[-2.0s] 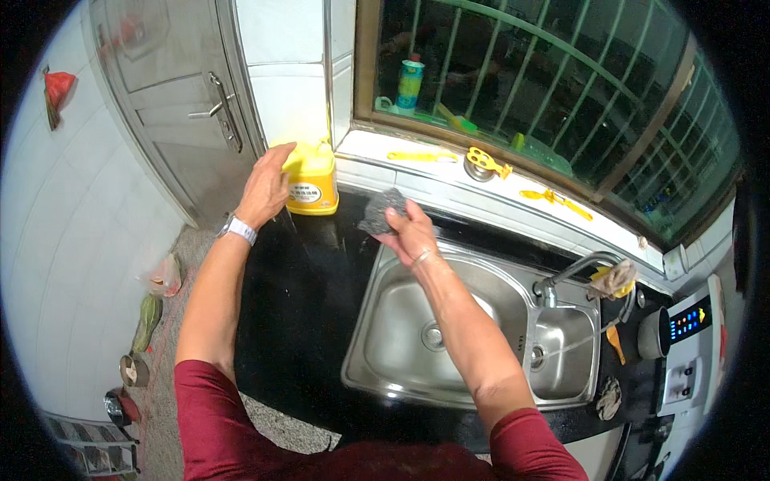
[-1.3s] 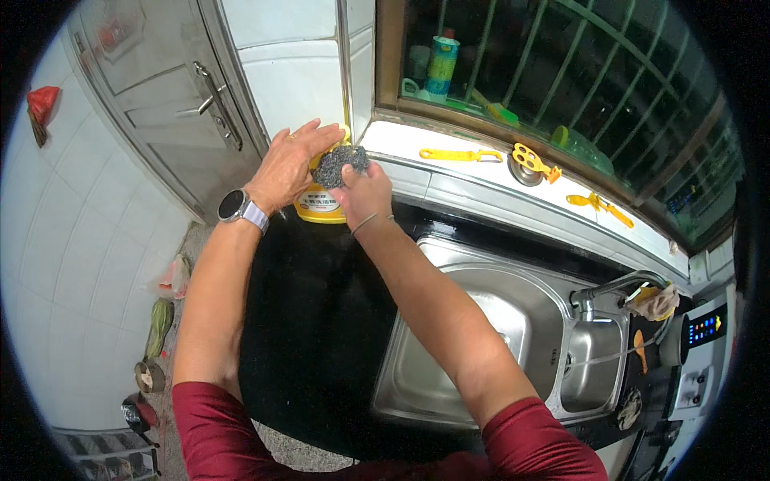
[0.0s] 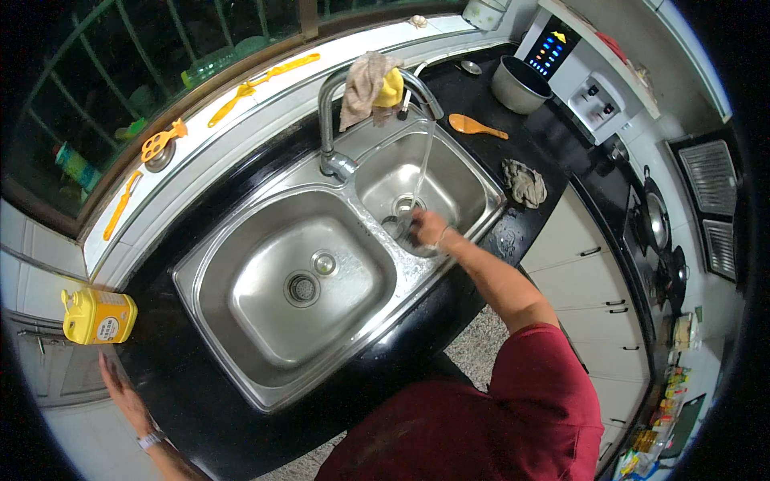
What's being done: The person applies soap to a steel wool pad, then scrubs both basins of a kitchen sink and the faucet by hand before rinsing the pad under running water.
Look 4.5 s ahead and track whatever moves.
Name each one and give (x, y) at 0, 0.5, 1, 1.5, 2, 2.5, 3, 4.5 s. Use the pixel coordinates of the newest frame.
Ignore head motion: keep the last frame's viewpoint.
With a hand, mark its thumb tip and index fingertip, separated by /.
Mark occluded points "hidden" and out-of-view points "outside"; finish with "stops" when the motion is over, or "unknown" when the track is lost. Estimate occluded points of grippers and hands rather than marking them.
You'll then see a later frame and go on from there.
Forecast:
grey steel wool pad: (403, 224) (373, 167) (354, 194) (386, 249) hidden hidden hidden (398, 262)
left hand: (115, 378)/(99, 359) (246, 476)/(234, 470) (252, 474)/(244, 468) (250, 463)/(245, 459) (266, 453)/(259, 447) (300, 404)/(292, 398) (301, 412)/(295, 407) (297, 403)/(293, 398)
right hand: (402, 233)/(395, 221) (373, 160)/(367, 162) (356, 207)/(354, 206) (377, 243)/(375, 249) (453, 234)/(449, 233) (466, 213)/(460, 211) (455, 206)/(448, 204) (415, 266)/(407, 266)

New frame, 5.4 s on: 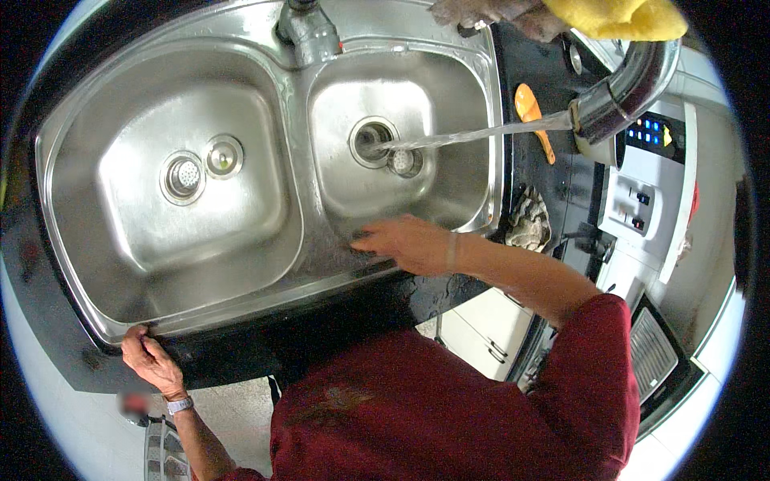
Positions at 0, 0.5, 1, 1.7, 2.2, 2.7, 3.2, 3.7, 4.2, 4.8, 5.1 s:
grey steel wool pad: (361, 237) (366, 139) (370, 75) (325, 77) (424, 74) (352, 77) (374, 82) (403, 87) (323, 171) (326, 167) (412, 96)
right hand: (373, 247)/(355, 236) (329, 187)/(326, 185) (361, 79)/(367, 80) (336, 80)/(351, 74) (423, 82)/(434, 85) (379, 94)/(377, 81) (386, 106)/(381, 95) (404, 108)/(396, 95) (333, 182)/(324, 171) (335, 181)/(330, 172) (400, 95)/(411, 94)

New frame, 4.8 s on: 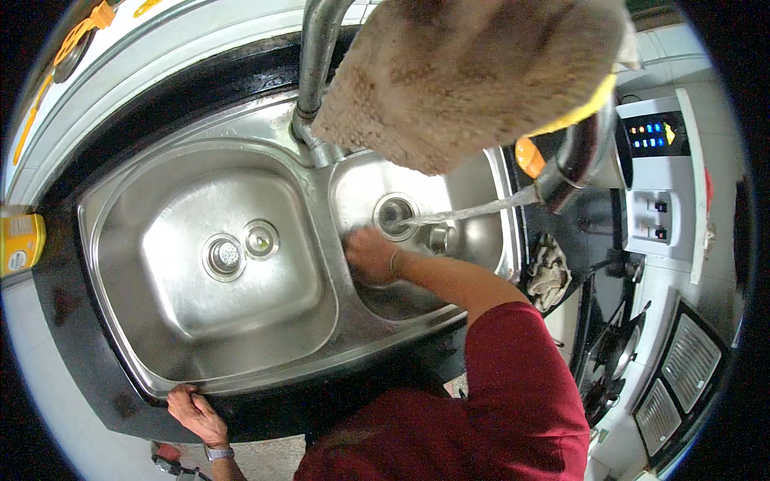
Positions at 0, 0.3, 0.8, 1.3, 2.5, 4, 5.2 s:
grey steel wool pad: (354, 244) (423, 165) (353, 258) (340, 174) (495, 265) (456, 306) (419, 266)
right hand: (363, 256)/(358, 248) (412, 166)/(422, 163) (345, 255)/(345, 245) (327, 179)/(335, 162) (490, 263)/(488, 245) (460, 294)/(448, 277) (423, 272)/(417, 252)

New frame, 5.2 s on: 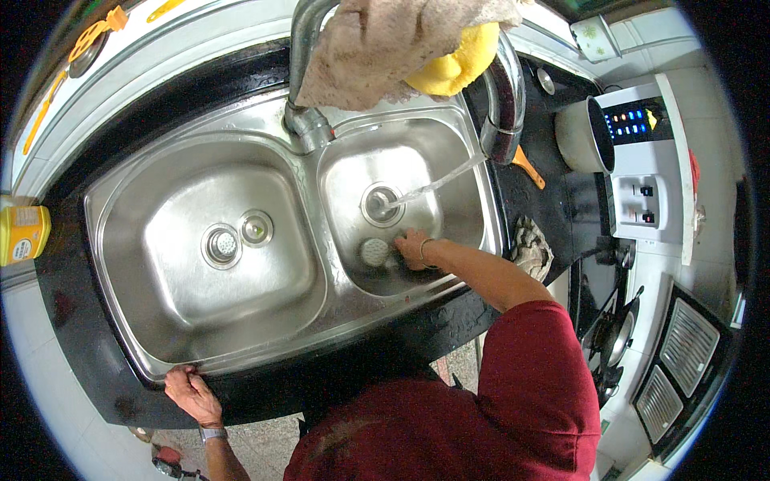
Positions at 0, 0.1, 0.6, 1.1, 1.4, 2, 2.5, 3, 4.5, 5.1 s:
grey steel wool pad: (405, 251) (412, 259) (410, 245) (410, 245) (410, 245) (410, 245) (410, 245) (410, 245) (416, 127) (431, 122)
round metal sink strainer: (374, 251) (374, 251) (362, 205) (389, 204) (407, 188) (399, 188) (372, 197) (379, 204) (387, 207) (387, 207)
right hand: (411, 260)/(404, 241) (411, 265)/(401, 244) (361, 212)/(364, 190) (400, 181)/(385, 190) (408, 176)/(406, 181) (397, 182)/(401, 180) (356, 206)/(366, 204) (390, 197)/(394, 185) (423, 122)/(427, 123) (431, 127)/(441, 112)

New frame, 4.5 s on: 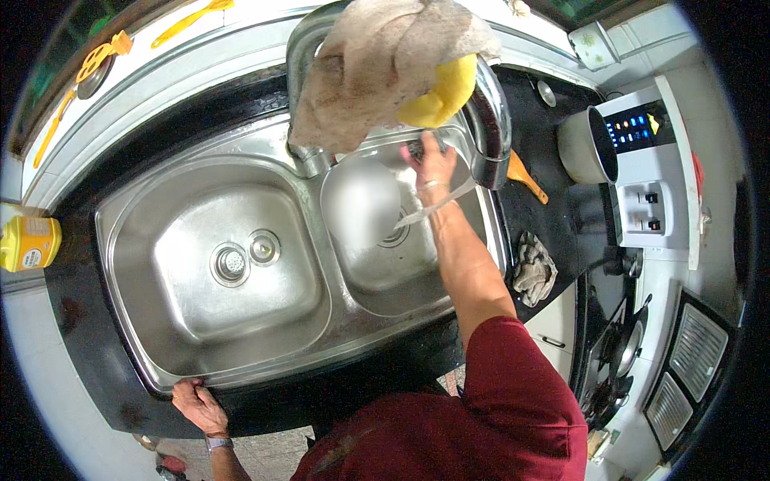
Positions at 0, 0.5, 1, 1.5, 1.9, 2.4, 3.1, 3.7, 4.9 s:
grey steel wool pad: (419, 148) (431, 142) (443, 137) (440, 103) (387, 82) (417, 106) (384, 219) (353, 322) (351, 256)
curved chrome faucet spout: (481, 87) (481, 87) (481, 87) (460, 38) outside (451, 27) (458, 83) (457, 31) (457, 31)
left hand: (199, 388)/(197, 386) (198, 385)/(194, 378) (460, 216)/(505, 119) (464, 42)/(462, 24) (439, 1)/outside (474, 39)/(472, 20) (467, 97)/(505, 80) (225, 368)/(228, 354) (226, 380)/(223, 372)
right hand: (427, 141)/(431, 142) (435, 146)/(444, 131) (425, 147)/(434, 132) (413, 121)/(418, 101) (354, 94)/(355, 91) (389, 117)/(388, 110) (455, 185)/(453, 180) (367, 304)/(373, 292) (362, 260)/(351, 244)

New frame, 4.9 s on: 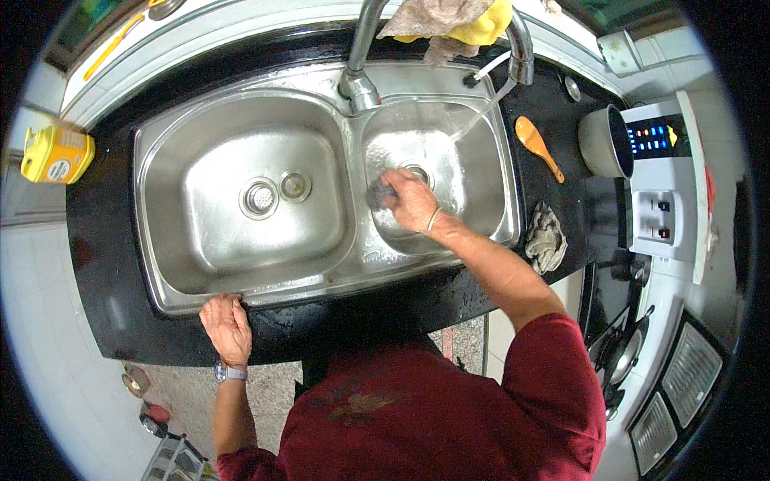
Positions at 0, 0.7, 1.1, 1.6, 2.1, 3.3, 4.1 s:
grey steel wool pad: (381, 194) (445, 174) (440, 223) (440, 223) (452, 128) (519, 88) (227, 50)
curved chrome faucet spout: (487, 14) (487, 14) (487, 14) (487, 14) (487, 14) outside outside
left hand: (236, 304)/(234, 297) (236, 312)/(235, 305) (235, 312)/(234, 305) (233, 308)/(233, 303) (235, 310)/(235, 303) (246, 301)/(242, 296) (216, 316)/(207, 305)
right hand: (388, 206)/(381, 189) (446, 189)/(453, 173) (433, 192)/(442, 193) (429, 200)/(439, 190) (446, 127)/(458, 125) (526, 100)/(522, 64) (242, 53)/(267, 29)

